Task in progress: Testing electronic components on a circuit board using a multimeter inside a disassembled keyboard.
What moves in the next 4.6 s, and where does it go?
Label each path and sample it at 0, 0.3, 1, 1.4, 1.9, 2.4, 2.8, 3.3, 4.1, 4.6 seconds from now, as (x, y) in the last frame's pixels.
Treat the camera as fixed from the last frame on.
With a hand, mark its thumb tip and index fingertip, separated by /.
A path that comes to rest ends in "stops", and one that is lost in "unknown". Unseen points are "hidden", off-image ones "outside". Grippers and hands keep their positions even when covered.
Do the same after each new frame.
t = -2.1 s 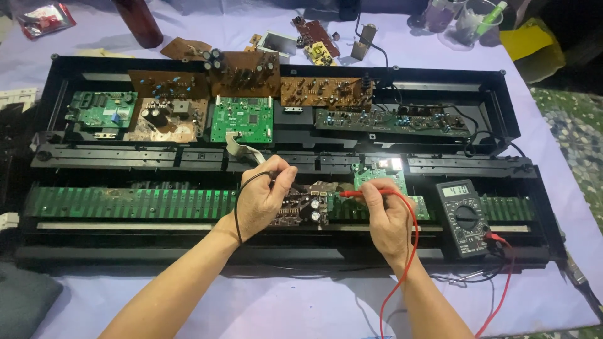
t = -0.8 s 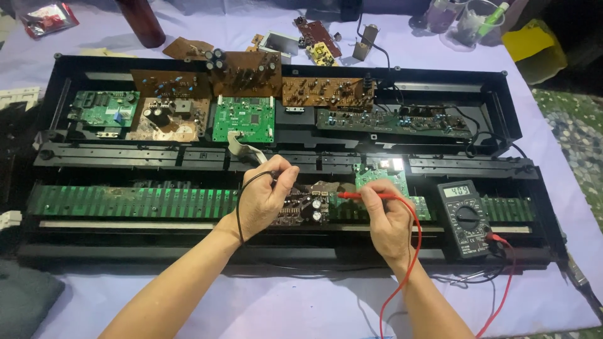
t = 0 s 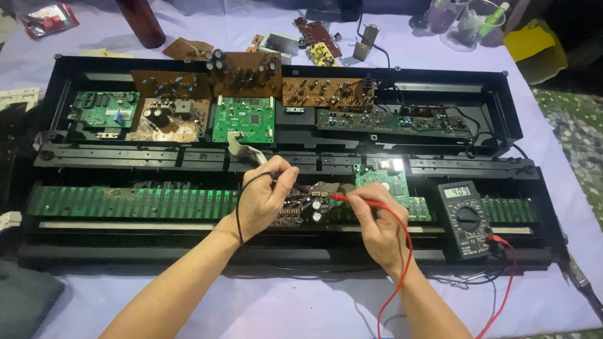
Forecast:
red multimeter probe: (350, 199) (347, 204) (349, 199) (350, 198) (349, 198) (346, 204) (346, 206) (345, 209) (342, 210) (355, 195)
right hand: (353, 195)/(346, 199) (345, 203)/(339, 205) (355, 195)/(347, 198) (355, 191)/(347, 195) (352, 194)/(346, 196) (346, 203)/(340, 205) (342, 206)/(337, 207) (338, 210)/(335, 211) (333, 212)/(333, 211) (363, 192)/(355, 195)

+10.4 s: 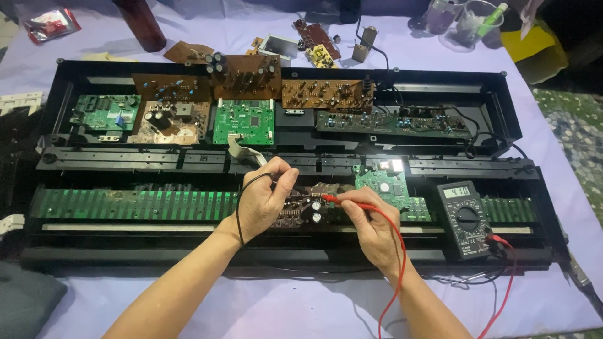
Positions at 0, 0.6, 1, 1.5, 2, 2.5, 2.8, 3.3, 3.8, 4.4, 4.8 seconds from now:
red multimeter probe: (340, 202) (340, 201) (340, 201) (340, 200) (341, 202) (342, 200) (340, 201) (340, 201) (337, 200) (338, 199) (355, 199)
right hand: (345, 199)/(336, 196) (345, 199)/(336, 197) (343, 199)/(335, 197) (345, 199)/(336, 196) (349, 199)/(339, 198) (346, 197)/(336, 195) (346, 199)/(336, 196) (345, 198)/(335, 195) (343, 200)/(335, 196) (341, 199)/(333, 195) (364, 193)/(352, 195)

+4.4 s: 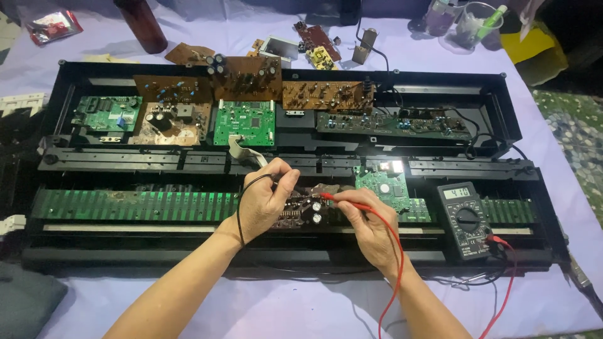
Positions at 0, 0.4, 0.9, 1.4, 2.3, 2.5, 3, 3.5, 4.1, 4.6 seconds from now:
red multimeter probe: (338, 200) (355, 200) (351, 199) stops
right hand: (342, 200)/(333, 196) (364, 194)/(353, 196) (356, 195)/(346, 199) (355, 195)/(346, 197) (351, 199)/(344, 199) (346, 202)/(340, 202) (353, 197)/(344, 200) stops

